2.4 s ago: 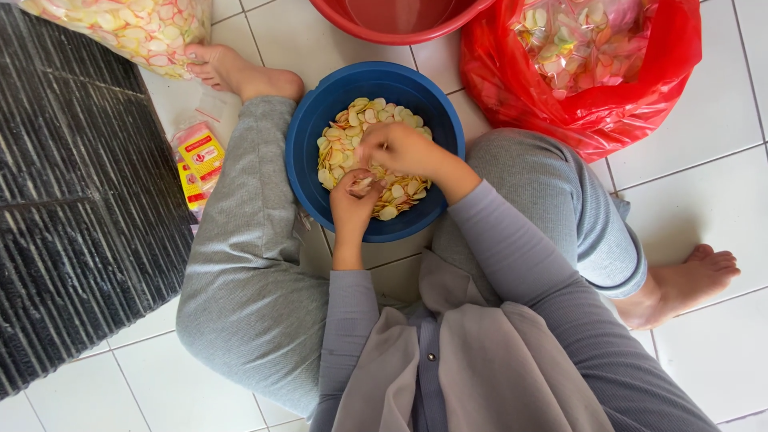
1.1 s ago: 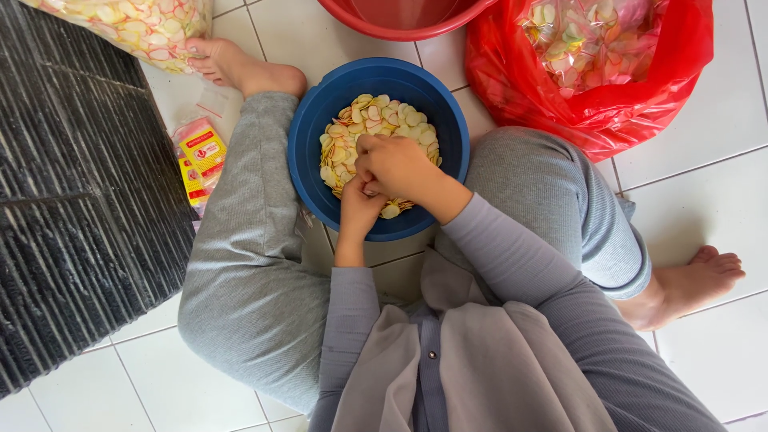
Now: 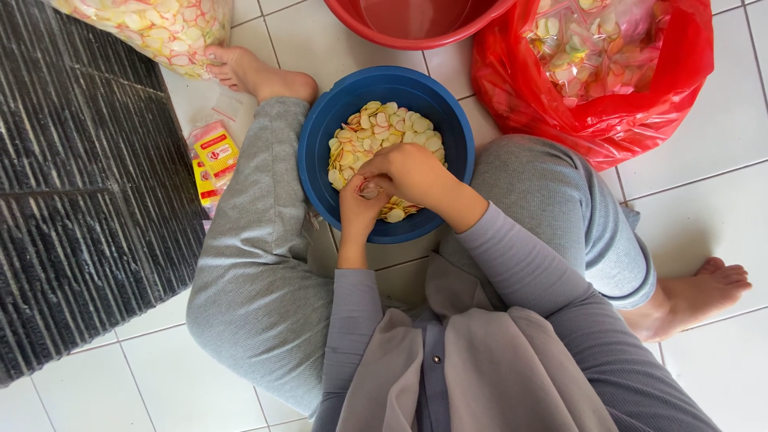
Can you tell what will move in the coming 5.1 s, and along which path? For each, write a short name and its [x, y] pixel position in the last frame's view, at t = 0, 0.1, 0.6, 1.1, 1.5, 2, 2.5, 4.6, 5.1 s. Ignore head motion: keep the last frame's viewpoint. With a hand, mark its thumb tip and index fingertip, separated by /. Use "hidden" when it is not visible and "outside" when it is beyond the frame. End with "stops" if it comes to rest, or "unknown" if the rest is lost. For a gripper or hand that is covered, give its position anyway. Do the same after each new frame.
small clear plastic zip bag: [368, 190] [369, 191] [369, 188] [379, 180] [378, 183] [384, 184] [387, 187] [592, 69] hidden
left hand: [392, 184]/[383, 176] [392, 185]/[384, 177] [392, 191]/[367, 156] [366, 173]/[368, 169] [365, 175]/[368, 172] [372, 177]/[373, 174] [373, 177]/[375, 174] [211, 69]/[209, 77] [380, 225]/[381, 216]
right hand: [370, 182]/[361, 177] [360, 184]/[354, 176] [374, 186]/[369, 180] [384, 167]/[385, 165] [381, 180]/[380, 170] [382, 172]/[384, 170] [388, 177]/[394, 174] [602, 55]/[598, 61] [570, 60]/[581, 48]

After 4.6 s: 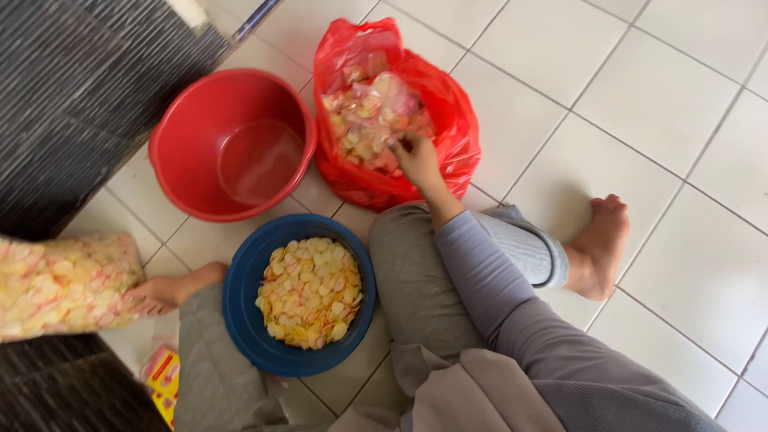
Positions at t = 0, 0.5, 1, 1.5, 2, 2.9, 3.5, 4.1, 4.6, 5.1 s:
small clear plastic zip bag: hidden hidden hidden hidden hidden hidden [264, 313] [278, 315] [276, 317] [286, 304]
left hand: [128, 316]/[136, 320] [297, 353]/[296, 346] outside [304, 384]/[289, 361] [288, 380]/[292, 371] unknown
right hand: [388, 140]/[390, 144] [378, 151]/[379, 141] [303, 324]/[293, 313] [323, 336]/[319, 324] [326, 338]/[324, 329] [314, 351]/[312, 340] [268, 312]/[272, 309] [273, 317]/[282, 312] [278, 310]/[275, 319] [273, 306]/[272, 310]

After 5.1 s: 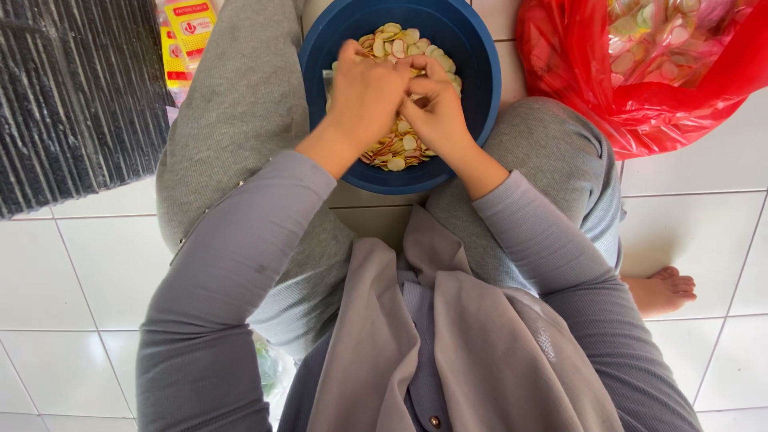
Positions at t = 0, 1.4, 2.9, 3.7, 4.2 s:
small clear plastic zip bag: [401, 102] [393, 165] [372, 123] [349, 110] [365, 113]
left hand: [393, 87]/[398, 81] [414, 178]/[397, 155] [388, 124]/[375, 112] [378, 105]/[361, 97] [374, 110]/[366, 96]
right hand: [394, 93]/[388, 95] [413, 111]/[413, 107] [403, 113]/[390, 94] [400, 124]/[398, 121] [366, 103]/[366, 100]

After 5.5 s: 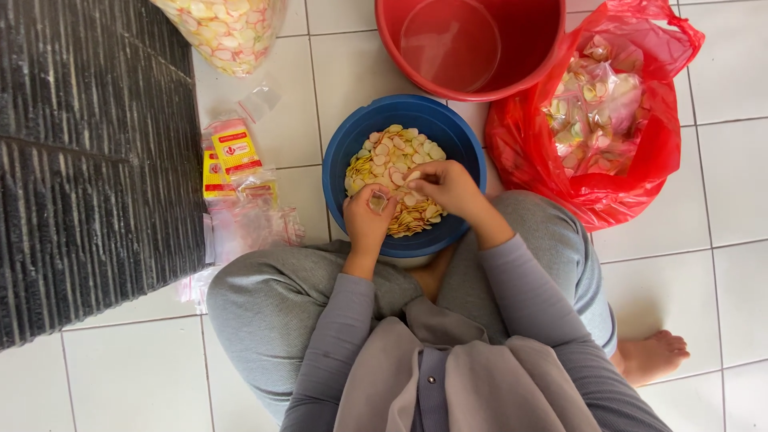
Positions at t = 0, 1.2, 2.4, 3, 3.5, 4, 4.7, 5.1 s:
left hand: [394, 198]/[387, 193] [392, 195]/[380, 188] [385, 198]/[382, 189] [394, 198]/[382, 184] [393, 195]/[376, 174] stops
right hand: [408, 186]/[406, 176] [399, 174]/[398, 181] [386, 197]/[386, 192] [406, 184]/[402, 181] [374, 205]/[369, 178] [411, 188]/[412, 188] [404, 183]/[401, 177] [384, 198]/[388, 202]

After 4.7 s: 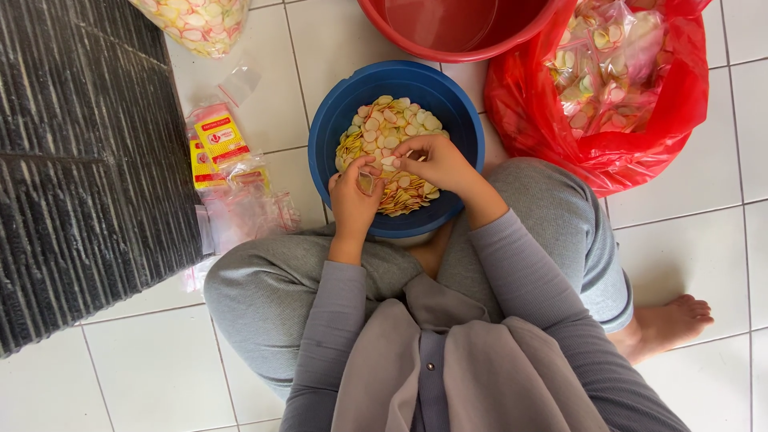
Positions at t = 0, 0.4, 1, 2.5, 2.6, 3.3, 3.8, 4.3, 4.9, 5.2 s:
small clear plastic zip bag: [366, 184] [373, 185] [363, 178] [367, 184] [368, 181] [372, 205] [384, 194] [391, 195] [390, 205] [386, 216]
left hand: [383, 180]/[373, 159] [378, 180]/[370, 159] [380, 173]/[364, 152] [387, 178]/[379, 165] [387, 177]/[376, 164] [366, 179]/[377, 181] [414, 215]/[403, 198] [418, 219]/[409, 200] [416, 231]/[408, 221] [395, 198]/[398, 211]
right hand: [397, 163]/[393, 158] [378, 181]/[383, 184] [389, 146]/[395, 159] [371, 175]/[382, 175] [382, 158]/[392, 162] [413, 171]/[415, 170] [388, 187]/[387, 186] [391, 173]/[387, 166] [387, 207]/[391, 210] [384, 209]/[386, 207]

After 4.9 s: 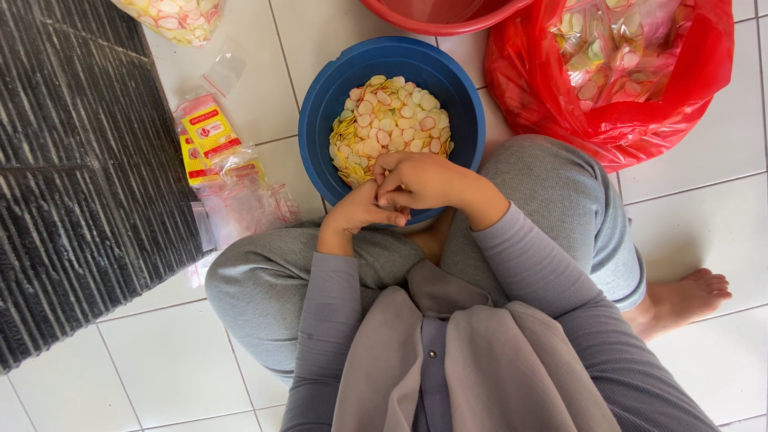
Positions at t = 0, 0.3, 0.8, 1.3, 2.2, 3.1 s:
small clear plastic zip bag: [384, 198] [381, 209] [389, 180] [379, 170] [382, 177] [358, 175]
left hand: [413, 223]/[404, 213] [389, 190]/[394, 202] [381, 180]/[407, 168] [397, 170]/[392, 152] [400, 184]/[405, 169] [393, 177]/[372, 177]
right hand: [381, 201]/[386, 203] [377, 203]/[380, 200] [387, 170]/[385, 166] [394, 157]/[399, 154] [388, 177]/[382, 164] [409, 154]/[410, 152]

